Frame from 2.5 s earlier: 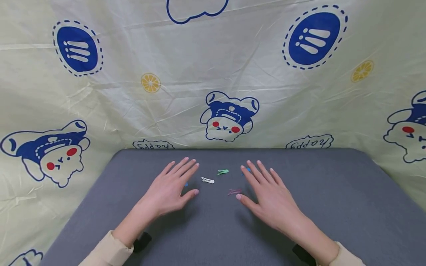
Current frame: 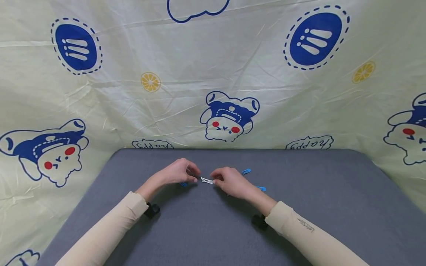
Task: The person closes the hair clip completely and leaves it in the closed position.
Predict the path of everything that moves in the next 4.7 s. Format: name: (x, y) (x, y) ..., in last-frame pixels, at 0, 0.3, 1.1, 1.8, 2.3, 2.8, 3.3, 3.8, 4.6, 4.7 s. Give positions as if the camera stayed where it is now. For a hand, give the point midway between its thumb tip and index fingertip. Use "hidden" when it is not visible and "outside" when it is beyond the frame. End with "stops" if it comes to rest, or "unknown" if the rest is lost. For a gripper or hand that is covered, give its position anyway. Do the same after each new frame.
white snap hair clip: (207, 181) (207, 181) (207, 183) (209, 184) (211, 180) (214, 175) (217, 175) (221, 177) (229, 189) (229, 191)
left hand: (206, 177) (206, 178) (205, 180) (206, 177) (207, 174) (210, 173) (212, 174) (215, 177) (222, 189) (222, 191)
right hand: (219, 178) (218, 179) (217, 182) (219, 181) (221, 179) (224, 174) (227, 175) (233, 177) (241, 188) (241, 189)

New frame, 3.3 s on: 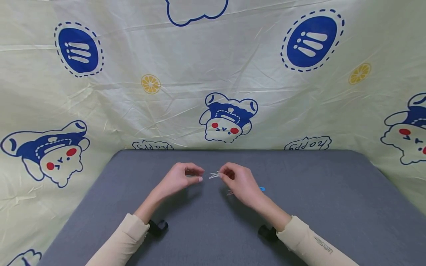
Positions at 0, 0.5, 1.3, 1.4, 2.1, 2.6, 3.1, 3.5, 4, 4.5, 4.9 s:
white snap hair clip: (216, 175) (220, 176) (227, 187) (227, 189) (228, 197) (226, 199) (226, 201) (226, 204) (227, 210) (227, 204) (227, 205)
left hand: (211, 174) (215, 176) (221, 189) (221, 190) (228, 198) (232, 201) (230, 201) (230, 203) (230, 210) (231, 205) (228, 206)
right hand: (226, 175) (232, 177) (239, 187) (240, 189) (241, 197) (238, 201) (237, 199) (237, 204) (239, 209) (238, 201) (236, 204)

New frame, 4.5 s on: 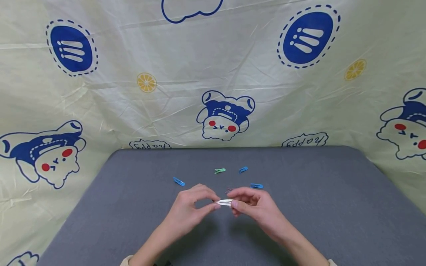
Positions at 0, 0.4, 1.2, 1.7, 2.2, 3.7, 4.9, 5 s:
white snap hair clip: (225, 202) (225, 203) (219, 203) (210, 203) (204, 205) stops
left hand: (229, 203) (226, 204) (221, 203) (212, 203) (206, 205) (203, 204) (217, 188) (218, 186)
right hand: (236, 199) (234, 202) (229, 205) (222, 205) (215, 205) (215, 206) (235, 194) (238, 191)

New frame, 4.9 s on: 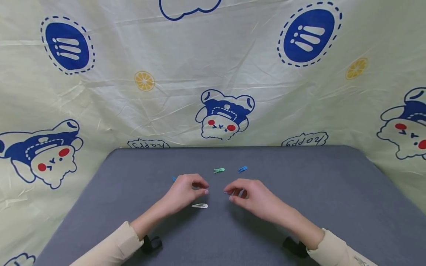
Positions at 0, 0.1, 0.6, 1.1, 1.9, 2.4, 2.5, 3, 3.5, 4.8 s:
blue snap hair clip: (243, 169) (243, 169) (243, 169) (243, 169) (242, 169) (241, 170) (241, 171) (243, 172) (241, 173) (234, 179)
left hand: (216, 188) (218, 186) (230, 172) (241, 173) (243, 172) (243, 174) (243, 174) (241, 173) (238, 173) (232, 180)
right hand: (234, 194) (237, 191) (250, 173) (254, 166) (250, 167) (253, 169) (253, 170) (254, 171) (254, 173) (246, 179)

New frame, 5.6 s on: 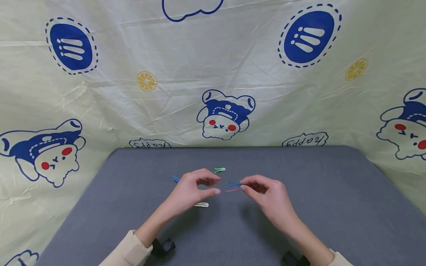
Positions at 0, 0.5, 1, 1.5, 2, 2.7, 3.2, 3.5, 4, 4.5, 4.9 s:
blue snap hair clip: (235, 185) (234, 191) (232, 196) (229, 199) (228, 199) (227, 203) (227, 214) (227, 208) (227, 205) (224, 200) (223, 201)
left hand: (228, 185) (225, 192) (229, 196) (233, 201) (232, 201) (231, 205) (229, 213) (229, 209) (229, 207) (225, 202) (225, 200)
right hand: (247, 184) (247, 190) (245, 195) (242, 198) (241, 200) (241, 205) (239, 213) (239, 207) (239, 201) (233, 200) (231, 202)

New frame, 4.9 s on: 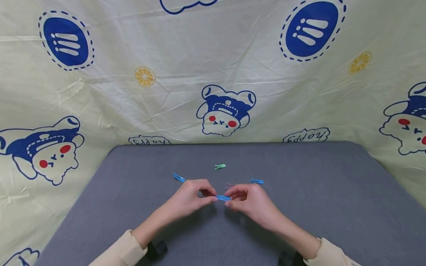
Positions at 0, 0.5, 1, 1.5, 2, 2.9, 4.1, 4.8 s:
left hand: (225, 198) (222, 196) (222, 198) (223, 201) (224, 201) (228, 188) (230, 186) (227, 183)
right hand: (231, 199) (230, 198) (230, 199) (231, 201) (232, 201) (244, 188) (243, 185) (242, 182)

